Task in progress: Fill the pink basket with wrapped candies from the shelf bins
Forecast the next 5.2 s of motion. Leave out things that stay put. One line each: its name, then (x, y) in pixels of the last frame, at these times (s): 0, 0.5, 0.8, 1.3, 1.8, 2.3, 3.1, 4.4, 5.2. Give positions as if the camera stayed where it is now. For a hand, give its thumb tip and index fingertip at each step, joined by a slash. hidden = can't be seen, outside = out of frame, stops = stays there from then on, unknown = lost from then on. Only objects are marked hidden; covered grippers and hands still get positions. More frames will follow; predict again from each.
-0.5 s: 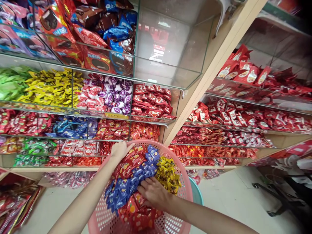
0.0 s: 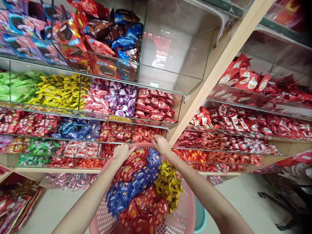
handful of red dotted candies: hidden hidden hidden (151, 138) (146, 153) (141, 152) (150, 197) hidden hidden
right hand: (153, 141)/(152, 139) (154, 140)/(152, 132) (153, 140)/(152, 133) (145, 142)/(150, 137) (149, 145)/(148, 148) (148, 148)/(147, 150) (151, 206)/(155, 201) (150, 138)/(154, 136) (151, 133)/(155, 132)

